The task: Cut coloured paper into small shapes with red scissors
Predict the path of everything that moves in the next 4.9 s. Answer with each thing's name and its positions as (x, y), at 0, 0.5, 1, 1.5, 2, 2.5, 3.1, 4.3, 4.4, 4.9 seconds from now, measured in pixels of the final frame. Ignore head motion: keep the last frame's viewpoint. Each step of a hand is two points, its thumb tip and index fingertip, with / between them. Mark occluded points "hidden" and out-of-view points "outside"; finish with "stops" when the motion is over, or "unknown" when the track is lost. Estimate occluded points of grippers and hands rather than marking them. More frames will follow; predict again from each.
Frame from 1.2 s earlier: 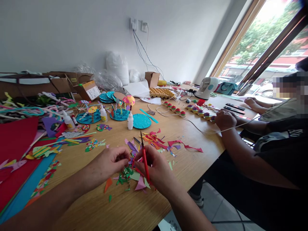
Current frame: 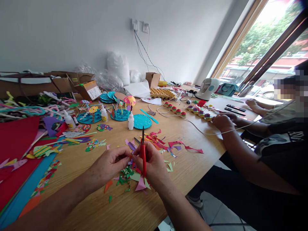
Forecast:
red-handled scissors: (143, 154) (142, 167) (138, 175) (139, 177) (140, 178) (141, 180) (141, 179) (138, 178) (138, 178) (139, 181)
tiny paper cutout: (132, 155) (128, 154) (129, 152) (129, 153) (127, 153) (128, 154) (127, 155) (126, 154) (126, 154) (124, 156)
left hand: (133, 158)/(131, 166) (129, 154)/(128, 162) (130, 153)/(129, 161) (130, 155)/(128, 162) (128, 155)/(127, 160) (129, 156)/(127, 161) (130, 156)/(126, 162) (128, 156)/(126, 159) (128, 156)/(126, 159) (126, 157)/(124, 162)
right hand: (131, 157)/(136, 154) (133, 164)/(139, 168) (133, 170)/(138, 179) (134, 172)/(142, 182) (136, 175)/(146, 183) (134, 175)/(141, 183) (135, 175)/(144, 183) (132, 172)/(139, 181) (132, 172)/(139, 181) (133, 175)/(142, 185)

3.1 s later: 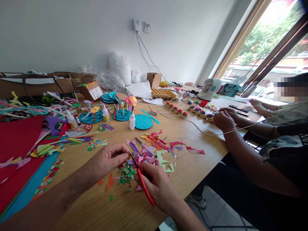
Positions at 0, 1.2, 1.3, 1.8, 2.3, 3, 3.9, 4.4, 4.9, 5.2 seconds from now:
red-handled scissors: (142, 179) (139, 178) (140, 178) (140, 181) (141, 181) (144, 176) (143, 180) (141, 183) (142, 184) (147, 172)
tiny paper cutout: (129, 154) (127, 153) (128, 153) (125, 155) (124, 155) (90, 143) hidden hidden hidden hidden
triangular orange paper scrap: (110, 183) (110, 183) (110, 183) (110, 183) (110, 183) (110, 183) (110, 183) (110, 183) (110, 185) (125, 165)
left hand: (131, 156)/(128, 161) (130, 156)/(128, 159) (130, 155)/(128, 159) (127, 156)/(125, 161) (126, 155)/(123, 161) (90, 144)/(89, 149) (95, 180)/(100, 180) (97, 178)/(104, 176) (110, 174)/(110, 178) (121, 162)/(118, 165)
right hand: (136, 174)/(145, 183) (133, 171)/(140, 181) (134, 171)/(141, 181) (134, 175)/(144, 184) (135, 177)/(144, 186) (139, 170)/(143, 179) (137, 174)/(143, 182) (135, 177)/(143, 186) (136, 176)/(142, 186) (134, 176)/(140, 174)

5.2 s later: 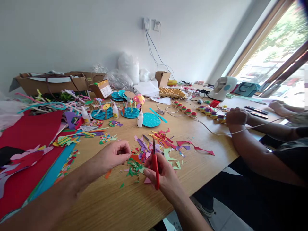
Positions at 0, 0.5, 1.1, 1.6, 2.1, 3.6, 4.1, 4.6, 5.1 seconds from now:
red-handled scissors: (155, 166) (149, 154) (128, 179) (125, 185) (125, 186) (128, 194) (138, 188) (138, 187) (137, 186)
triangular orange paper scrap: (135, 158) (133, 155) (107, 166) (105, 168) (106, 167) (96, 177) (96, 177) (98, 177) (103, 170)
small orange paper cutout: hidden hidden hidden hidden hidden (85, 159) (72, 155) hidden hidden
left hand: (131, 155)/(128, 158) (132, 156)/(131, 155) (109, 164)/(107, 169) (107, 166)/(106, 169) (108, 167)/(107, 170) (84, 158)/(85, 161) (66, 157)/(71, 160) (93, 177)/(98, 178) (100, 172)/(99, 174)
right hand: (143, 168)/(149, 167) (135, 158)/(141, 153) (122, 176)/(129, 182) (119, 182)/(126, 189) (120, 182)/(128, 189) (127, 189)/(133, 196) (135, 184)/(140, 192) (136, 183)/(143, 191) (134, 181)/(140, 190)

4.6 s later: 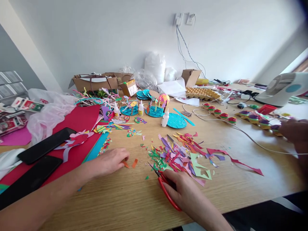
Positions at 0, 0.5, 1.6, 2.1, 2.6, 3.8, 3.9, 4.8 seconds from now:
red-handled scissors: (163, 184) (163, 182) (155, 185) (157, 188) (159, 196) (155, 194) (156, 193) (159, 192)
triangular orange paper scrap: (126, 164) (131, 160) (143, 161) (143, 164) (139, 170) (134, 173) (134, 173) (136, 178)
left hand: (123, 164)/(127, 166) (129, 160)/(128, 162) (143, 163)/(139, 161) (143, 168)/(142, 167) (140, 173)/(136, 177) (136, 174)/(133, 179) (134, 174)/(133, 180) (142, 163)/(140, 169)
right hand: (161, 179)/(168, 189) (160, 177)/(166, 187) (151, 180)/(157, 190) (153, 182)/(160, 193) (155, 190)/(163, 200) (153, 189)/(160, 201) (153, 188)/(160, 199) (159, 187)/(164, 192)

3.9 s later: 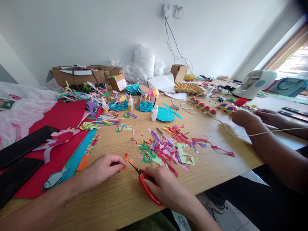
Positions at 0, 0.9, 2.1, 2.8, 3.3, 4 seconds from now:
red-handled scissors: (145, 182) (148, 181) (156, 175) (155, 168) (160, 156) (156, 128)
tiny orange paper snippet: (131, 162) hidden hidden hidden (139, 151) (148, 130)
left hand: (124, 167)/(124, 173) (131, 156)/(130, 162) (133, 166)/(136, 170) (133, 163)/(136, 168) (136, 152)/(138, 157) (146, 130)/(147, 134)
right hand: (143, 178)/(149, 187) (148, 177)/(153, 181) (155, 170)/(160, 178) (153, 165)/(160, 173) (151, 155)/(159, 161) (150, 131)/(152, 130)

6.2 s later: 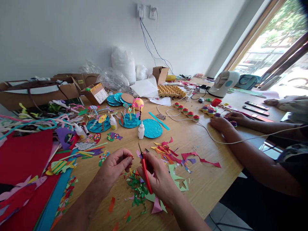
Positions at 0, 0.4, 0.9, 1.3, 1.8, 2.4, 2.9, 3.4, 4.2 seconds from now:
red-handled scissors: (145, 169) (144, 177) (143, 177) (144, 179) (147, 181) (148, 181) (148, 181) (148, 182) (151, 184)
left hand: (134, 158)/(133, 162) (135, 156)/(135, 161) (137, 158)/(137, 164) (137, 160)/(136, 166) (138, 161)/(137, 166) (138, 161)/(137, 165) (138, 160)/(137, 162) (140, 162)/(138, 164) (140, 163)/(136, 163)
right hand: (139, 167)/(144, 170) (142, 174)/(146, 177) (143, 174)/(144, 175) (143, 177)/(147, 181) (144, 178)/(150, 184) (146, 179)/(152, 185) (147, 178)/(153, 186) (147, 179)/(152, 187) (148, 180)/(156, 187)

